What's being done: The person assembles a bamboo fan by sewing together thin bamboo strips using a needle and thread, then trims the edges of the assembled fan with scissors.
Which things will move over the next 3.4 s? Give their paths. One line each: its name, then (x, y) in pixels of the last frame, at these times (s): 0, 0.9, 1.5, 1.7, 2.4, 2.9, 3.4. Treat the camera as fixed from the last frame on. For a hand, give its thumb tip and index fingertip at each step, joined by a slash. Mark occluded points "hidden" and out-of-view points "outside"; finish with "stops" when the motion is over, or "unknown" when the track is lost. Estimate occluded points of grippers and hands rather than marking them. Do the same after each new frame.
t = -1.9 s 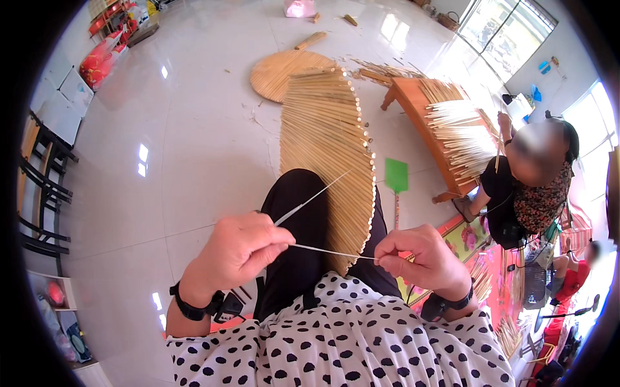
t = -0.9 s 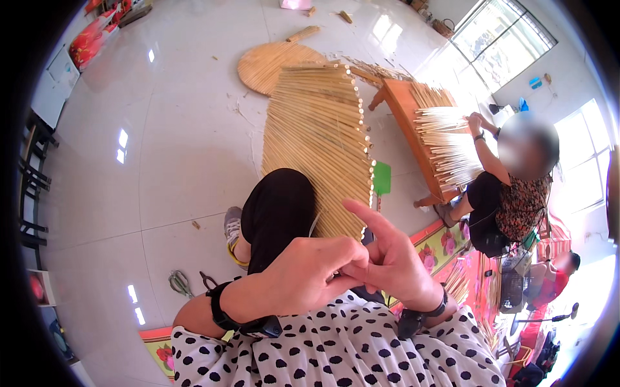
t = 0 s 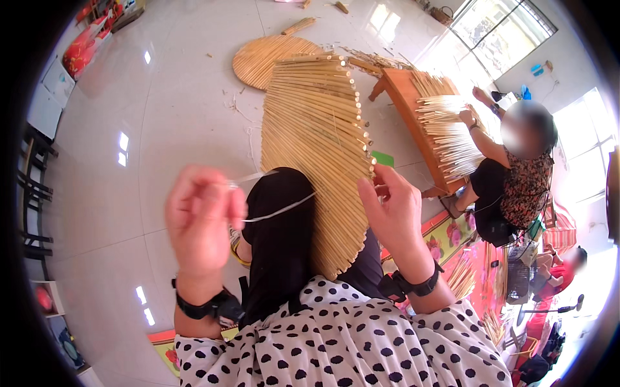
unfinished bamboo strip fan: (316, 150) (313, 146) (316, 143) (327, 133) (328, 146) stops
needle with white thread: (266, 216) (211, 216) (215, 200) (218, 209) (233, 243) (219, 219) (174, 218)
left hand: (213, 181)/(220, 181) (65, 244)/(69, 234) (70, 219)/(77, 210) (69, 232)/(78, 223) (84, 271)/(89, 254) (70, 205)/(76, 199) (50, 188)/(59, 185)
right hand: (361, 183)/(373, 168) (365, 171)/(374, 178) (366, 166)/(372, 174) (373, 172)/(375, 168) (369, 207)/(373, 195) (355, 210)/(365, 196) (332, 238)/(353, 202)

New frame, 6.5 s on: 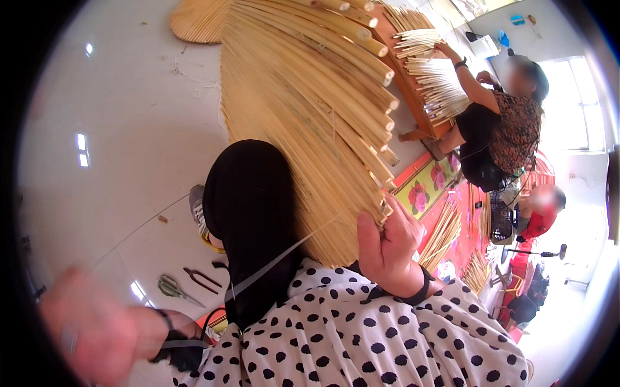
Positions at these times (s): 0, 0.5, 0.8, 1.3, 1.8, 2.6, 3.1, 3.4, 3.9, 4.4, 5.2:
unfinished bamboo strip fan: (308, 116) (322, 109) (326, 103) (329, 100) (327, 100) (312, 97) (311, 83) (318, 85) (323, 84) (310, 89) (299, 84)
needle with white thread: hidden (348, 196) (354, 186) (356, 185) (358, 183) (332, 199) hidden hidden hidden hidden hidden
right hand: (363, 215)/(373, 197) (373, 206)/(383, 178) (377, 198)/(387, 170) (380, 195)/(390, 166) (379, 195)/(387, 169) (349, 207)/(365, 177) (328, 228)/(349, 181) (341, 245)/(352, 181) (353, 232)/(356, 180) (353, 248)/(356, 175) (343, 243)/(350, 180)

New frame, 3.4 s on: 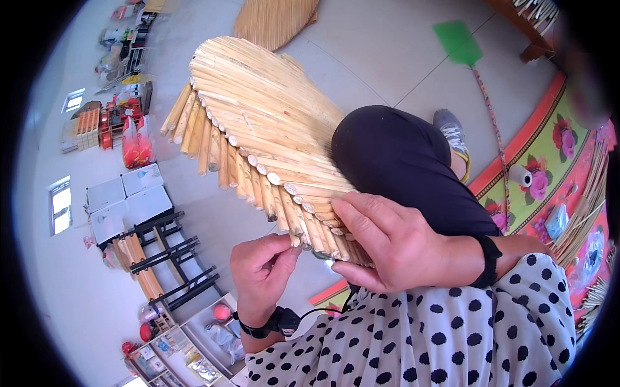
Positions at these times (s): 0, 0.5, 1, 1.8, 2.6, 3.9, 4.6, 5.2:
needle with white thread: hidden hidden hidden hidden hidden (348, 213) (341, 211) (335, 204)
left hand: (294, 248)/(295, 242) (289, 252)/(287, 247) (300, 250)/(302, 238) (306, 252)/(307, 241) (312, 240)/(309, 236) (303, 243)/(300, 237) (303, 242)/(296, 220) (306, 242)/(306, 229)
right hand: (340, 264)/(343, 204) (356, 252)/(347, 202) (345, 270)/(343, 198) (344, 262)/(343, 202) (341, 269)/(340, 199) (367, 239)/(347, 197) (360, 225)/(341, 201) (360, 264)/(343, 197)

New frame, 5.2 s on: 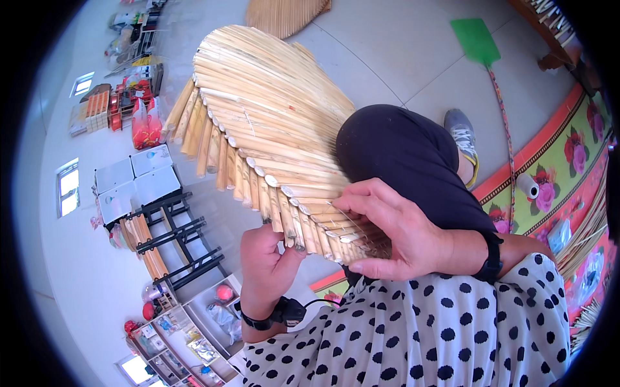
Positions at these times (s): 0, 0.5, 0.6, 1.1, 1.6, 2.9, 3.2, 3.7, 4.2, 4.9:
unfinished bamboo strip fan: (269, 131) (270, 135) (269, 138) (268, 138) (264, 136) (293, 145) (294, 144) (262, 147) (265, 138) (266, 134)
needle with white thread: (336, 205) hidden hidden hidden hidden (334, 222) (338, 220) (334, 214) (330, 208) (328, 205)
left hand: (305, 240)/(306, 228) (308, 242)/(312, 229) (307, 242)/(309, 229) (313, 235)/(312, 217) (314, 226)/(318, 216) (329, 226)/(327, 223) (330, 225)/(328, 222) (308, 237)/(311, 227) (298, 252)/(302, 243) (297, 251)/(298, 242)
right hand: (354, 268)/(343, 202) (340, 273)/(341, 204) (339, 269)/(341, 205) (340, 263)/(340, 205) (335, 252)/(344, 203) (356, 219)/(356, 208) (357, 220)/(360, 210) (336, 255)/(336, 213) (343, 269)/(335, 214) (344, 266)/(329, 210)

